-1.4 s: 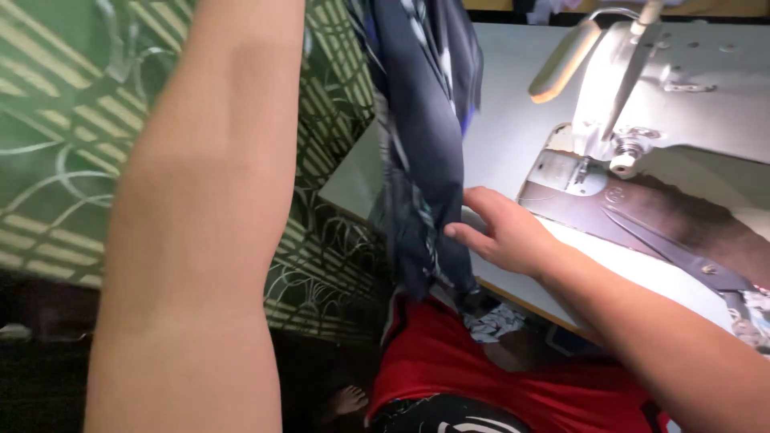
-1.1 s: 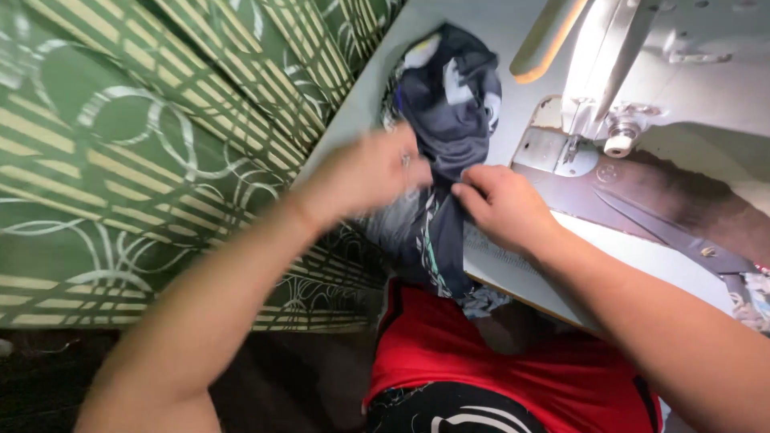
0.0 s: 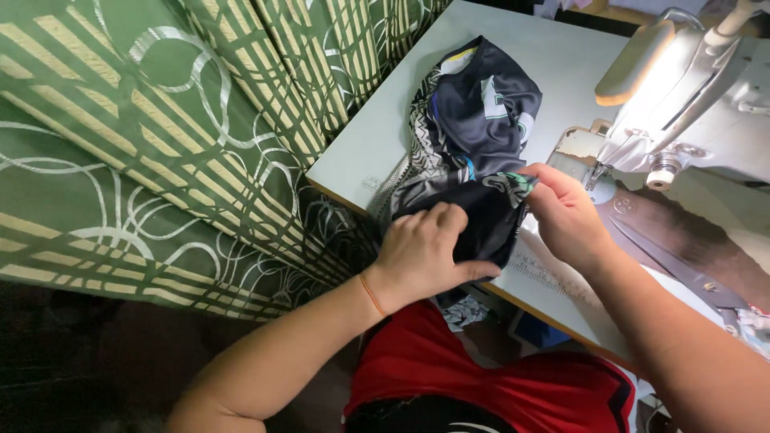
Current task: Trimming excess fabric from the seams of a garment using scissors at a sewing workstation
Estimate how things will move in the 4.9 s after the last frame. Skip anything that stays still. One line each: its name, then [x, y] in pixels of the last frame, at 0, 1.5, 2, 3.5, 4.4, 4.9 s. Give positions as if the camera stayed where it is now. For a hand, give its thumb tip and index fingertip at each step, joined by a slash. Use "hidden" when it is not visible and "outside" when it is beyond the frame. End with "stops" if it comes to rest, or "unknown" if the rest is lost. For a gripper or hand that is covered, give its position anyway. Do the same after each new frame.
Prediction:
dark patterned sports jersey: [463, 162] [486, 67] [443, 138] [455, 151] stops
large scissors with cloth-wrapped handles: [700, 284] [700, 284] hidden [723, 297] [537, 246] [515, 245]
left hand: [495, 268]/[455, 228] [269, 60]/[291, 69] [360, 44]/[374, 68] [436, 190]/[432, 155] [453, 210]/[446, 183] [445, 216]/[429, 197]

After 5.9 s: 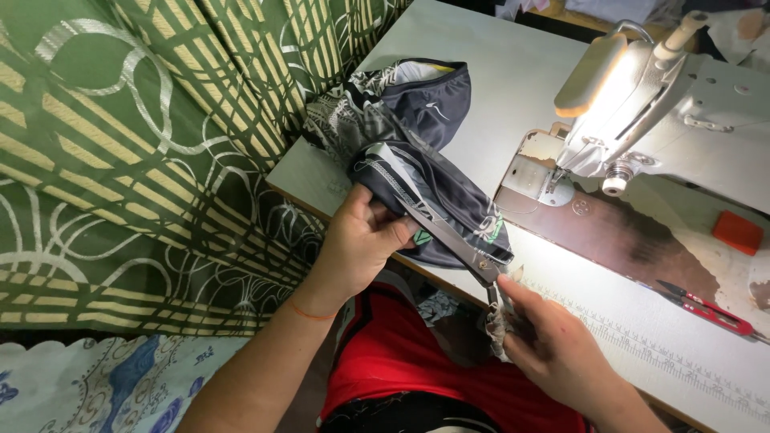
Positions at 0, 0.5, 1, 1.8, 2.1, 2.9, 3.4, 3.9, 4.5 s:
large scissors with cloth-wrapped handles: [480, 262] [476, 254] [477, 261] [473, 265] [471, 259] [460, 249] [466, 256] [465, 260] [455, 251]
left hand: [414, 228]/[401, 200] [426, 233]/[414, 206] [427, 233]/[416, 204] [376, 196]/[380, 173] [379, 203]/[383, 171] [388, 214]/[391, 183] [371, 192]/[370, 160] [368, 203]/[372, 178] [375, 215]/[378, 182]
right hand: [510, 338]/[502, 281] [501, 330]/[496, 273] [505, 339]/[499, 282] [509, 340]/[498, 285] [504, 335]/[495, 278] [489, 326]/[482, 269] [499, 334]/[487, 280] [498, 337]/[488, 281] [487, 329]/[478, 270]

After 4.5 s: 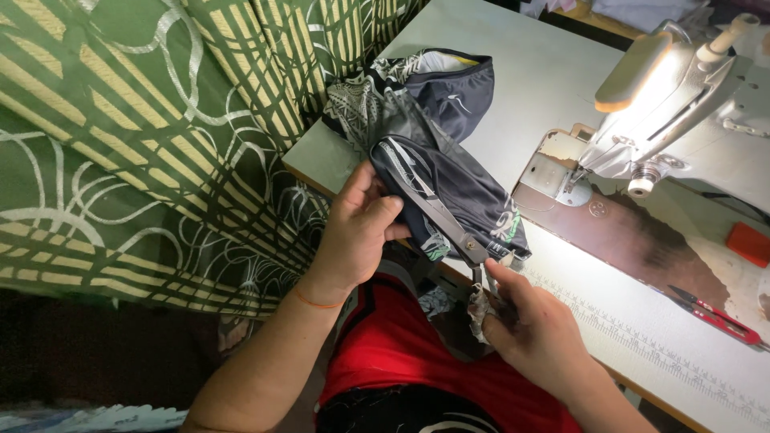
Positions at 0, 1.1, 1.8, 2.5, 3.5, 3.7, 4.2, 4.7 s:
large scissors with cloth-wrapped handles: [469, 245] [467, 244] [460, 312] [466, 332] [517, 320] [517, 317] [500, 306] [488, 301]
left hand: [398, 201]/[402, 168] [409, 210]/[405, 165] [388, 218]/[366, 195] [445, 182]/[447, 192] [399, 222]/[410, 248] [410, 224]/[406, 241] [396, 219]/[397, 214] [386, 209]/[387, 205]
right hand: [496, 324]/[491, 265] [490, 321]/[486, 264] [501, 379]/[487, 328] [510, 399]/[494, 350] [556, 404]/[545, 338] [553, 398]/[546, 337] [526, 387]/[526, 327] [511, 380]/[513, 321]

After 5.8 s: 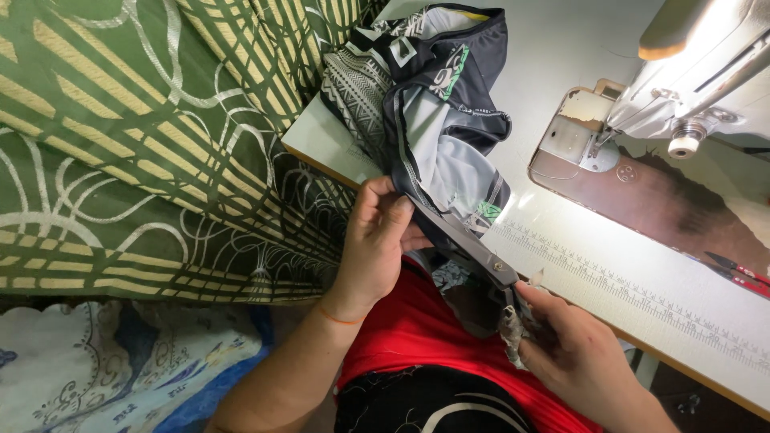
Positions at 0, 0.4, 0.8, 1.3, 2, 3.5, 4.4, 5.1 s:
large scissors with cloth-wrapped handles: [496, 265] [500, 266] [499, 266] [502, 270] [504, 269] [504, 283] [494, 271] [496, 275]
left hand: [406, 201]/[405, 189] [414, 205]/[411, 188] [410, 204]/[407, 189] [409, 195]/[409, 183] [421, 209]/[419, 188] [414, 195]/[413, 169] [424, 219]/[417, 179] [428, 220]/[416, 171]
right hand: [525, 344]/[521, 288] [527, 343]/[524, 289] [527, 345]/[523, 289] [527, 348]/[526, 293] [527, 347]/[529, 293] [533, 359]/[528, 306] [518, 349]/[517, 294] [516, 350]/[515, 297]

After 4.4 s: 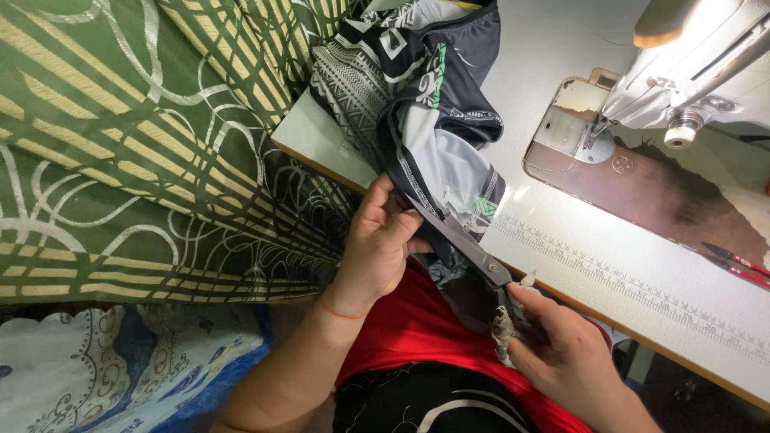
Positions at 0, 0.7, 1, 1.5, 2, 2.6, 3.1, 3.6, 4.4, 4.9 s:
large scissors with cloth-wrapped handles: [490, 266] [492, 270] [491, 264] [494, 267] [506, 293] [503, 262] [498, 256] [497, 257] [496, 264] [494, 265]
left hand: [418, 215]/[410, 174] [422, 216]/[408, 166] [436, 227]/[419, 175] [429, 224]/[427, 184] [411, 193]/[413, 176] [421, 193]/[428, 153] [422, 196]/[431, 157] [424, 199]/[431, 161] [422, 203]/[428, 162] [422, 202]/[424, 158]
right hand: [515, 343]/[514, 289] [513, 344]/[511, 292] [511, 339]/[512, 287] [516, 341]/[513, 292] [534, 366]/[530, 314] [521, 337]/[528, 286] [516, 331]/[522, 280] [515, 334]/[521, 282] [514, 339]/[517, 287] [502, 338]/[517, 287]

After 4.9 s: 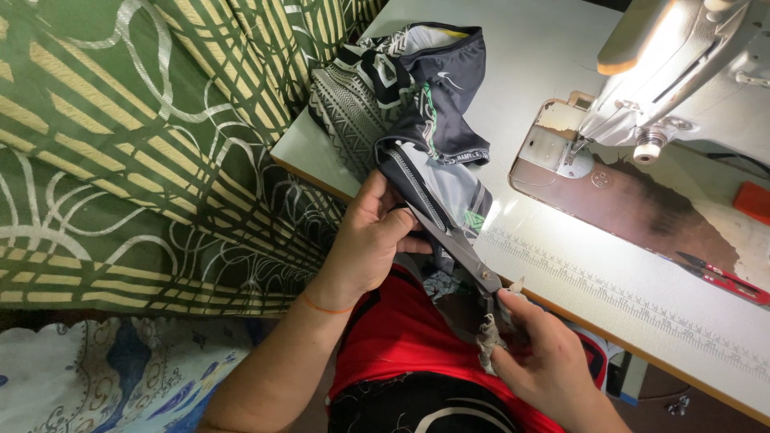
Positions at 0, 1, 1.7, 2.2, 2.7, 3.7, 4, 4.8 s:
dark patterned sports jersey: [409, 130] [410, 132] [409, 131] [409, 131] [410, 134] [419, 133] [414, 139] [413, 145]
large scissors with cloth-wrapped handles: [484, 274] [487, 276] [481, 267] [481, 267] [483, 272] [492, 302] stops
left hand: [413, 212]/[416, 172] [418, 224]/[422, 190] [418, 227]/[419, 198] [422, 229]/[422, 201] [415, 222]/[416, 180] [375, 125]/[392, 124] [358, 158]/[371, 157] [384, 223]/[388, 215]
right hand: [492, 346]/[506, 295] [505, 349]/[507, 297] [493, 339]/[501, 287] [499, 338]/[501, 288] [508, 345]/[504, 295] [519, 371]/[515, 325] [518, 369]/[512, 321] [516, 368]/[511, 319]

